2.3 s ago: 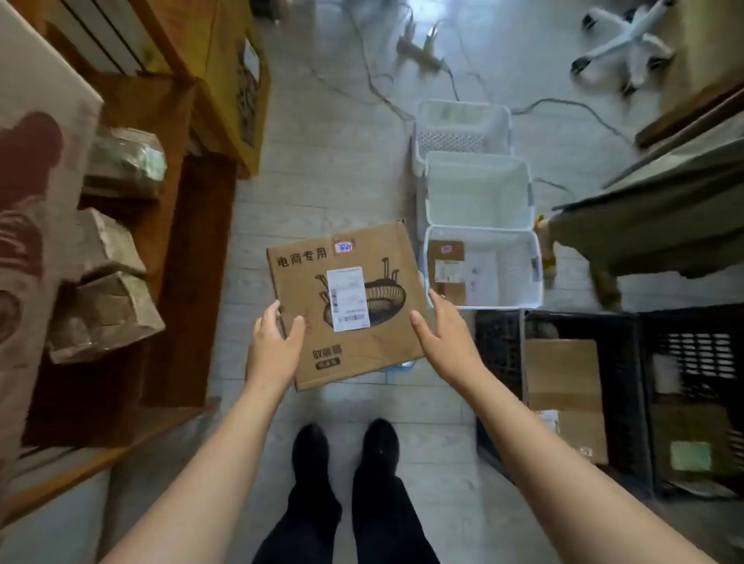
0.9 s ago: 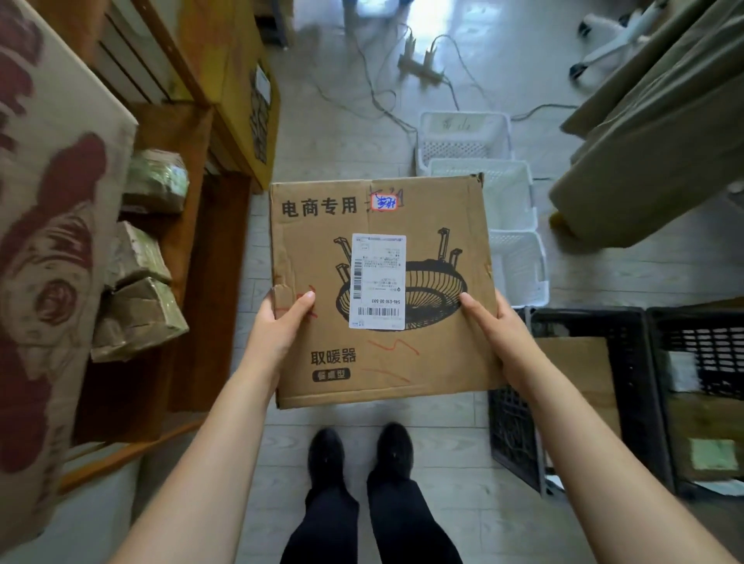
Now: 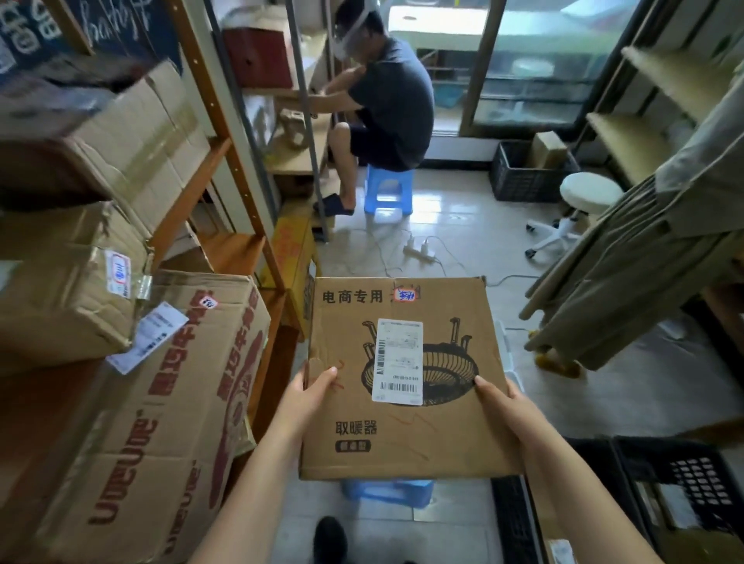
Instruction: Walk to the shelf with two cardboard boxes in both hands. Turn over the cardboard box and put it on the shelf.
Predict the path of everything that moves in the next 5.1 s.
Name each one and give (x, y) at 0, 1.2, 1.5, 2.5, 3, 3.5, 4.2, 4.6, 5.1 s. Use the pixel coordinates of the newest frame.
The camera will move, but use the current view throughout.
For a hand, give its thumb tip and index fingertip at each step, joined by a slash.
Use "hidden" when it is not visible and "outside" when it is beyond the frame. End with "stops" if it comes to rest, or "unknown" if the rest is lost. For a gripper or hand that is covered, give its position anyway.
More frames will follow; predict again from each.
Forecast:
flat cardboard box with heater print: (407, 374) (382, 175) (411, 118) (472, 69) (534, 62) (578, 69) (623, 48) (645, 38) (668, 33)
left hand: (337, 368)/(326, 361) (327, 160)/(323, 164) (365, 100)/(361, 105) (444, 61)/(451, 62) (501, 62)/(506, 62) (537, 71)/(539, 78) (597, 43)/(596, 53) (621, 36)/(622, 41) (655, 19)/(656, 24)
right hand: (476, 377)/(486, 374) (428, 167)/(435, 181) (450, 106)/(463, 132) (501, 59)/(511, 81) (560, 41)/(568, 74) (614, 42)/(615, 63) (650, 33)/(654, 50) (672, 26)/(676, 44) (691, 33)/(695, 51)

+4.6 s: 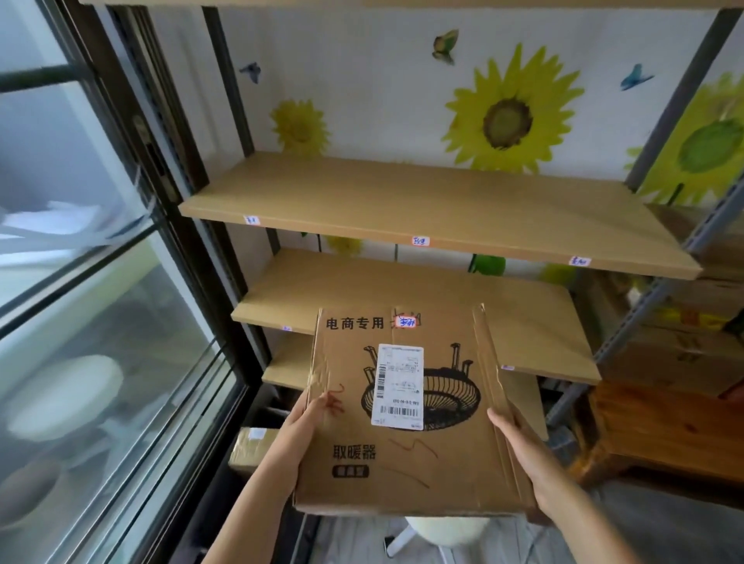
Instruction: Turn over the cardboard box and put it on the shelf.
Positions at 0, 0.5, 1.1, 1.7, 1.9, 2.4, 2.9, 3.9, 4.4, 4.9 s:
flat cardboard box with heater print: (409, 405) (410, 356) (407, 358) (408, 349) (417, 344) (427, 337) (402, 347) (416, 320) (425, 281) (418, 288)
left hand: (321, 401)/(332, 405) (345, 341)/(346, 338) (337, 318)/(335, 339) (338, 328)/(319, 291) (395, 314)/(383, 246) (402, 342)/(416, 275) (358, 347)/(350, 307) (333, 303)/(339, 311) unknown
right hand: (489, 400)/(496, 394) (476, 354)/(486, 355) (486, 343)/(489, 353) (459, 332)/(479, 306) (431, 341)/(448, 292) (410, 338)/(426, 283) (462, 340)/(526, 321) (504, 304)/(494, 310) (521, 243)/(517, 263) (515, 252)/(510, 272)

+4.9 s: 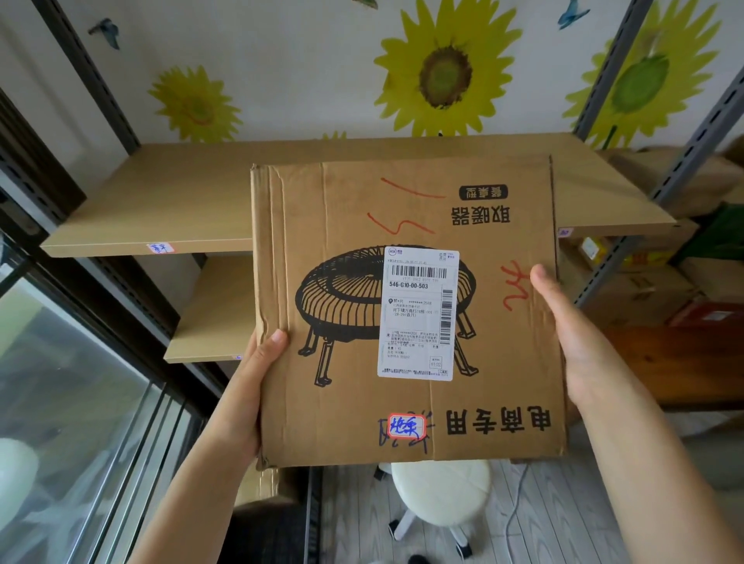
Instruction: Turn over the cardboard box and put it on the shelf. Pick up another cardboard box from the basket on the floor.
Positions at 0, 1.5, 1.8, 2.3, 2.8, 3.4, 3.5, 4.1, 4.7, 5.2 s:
flat cardboard box with heater print: (408, 312) (378, 319) (381, 314) (382, 310) (396, 294) stops
taped cardboard box labeled 5426: (263, 487) (263, 487) (263, 487) (263, 487) (263, 487) (263, 487) (263, 487) (263, 487) (243, 480) (236, 494)
left hand: (288, 340)/(302, 334) (317, 327)/(319, 336) (320, 324)/(319, 317) (328, 320)/(326, 318) (286, 389)/(280, 393) (185, 481)/(178, 470) (166, 494)/(164, 484) (183, 500)/(180, 494) (218, 486)/(212, 483) (212, 504)/(207, 497)
right hand: (541, 263)/(511, 270) (435, 293)/(440, 314) (430, 291)/(436, 306) (434, 304)/(443, 305) (440, 367)/(441, 386) (308, 426)/(319, 430) (282, 445)/(300, 444) (249, 464)/(263, 462) (269, 469)/(290, 460) (256, 479)/(274, 476)

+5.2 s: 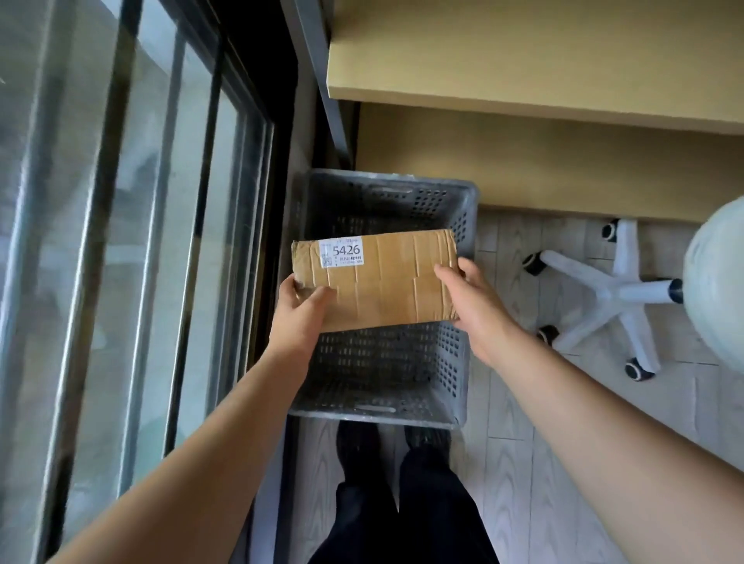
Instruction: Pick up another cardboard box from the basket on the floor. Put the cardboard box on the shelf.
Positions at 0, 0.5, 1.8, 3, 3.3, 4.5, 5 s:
taped cardboard box labeled 5426: (375, 280) (426, 458) hidden hidden hidden hidden hidden
left hand: (333, 292)/(311, 275) (237, 369)/(248, 399) unknown
right hand: (434, 261)/(443, 256) (650, 409)/(581, 400) unknown

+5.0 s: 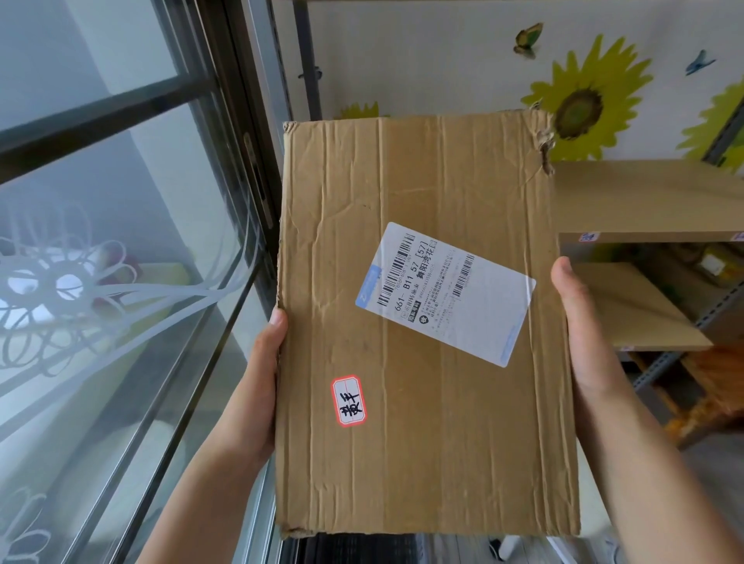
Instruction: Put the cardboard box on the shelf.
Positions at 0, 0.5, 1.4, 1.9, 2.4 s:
taped cardboard box labeled 5426: (409, 348) (406, 362) (397, 189) (400, 151) (395, 167)

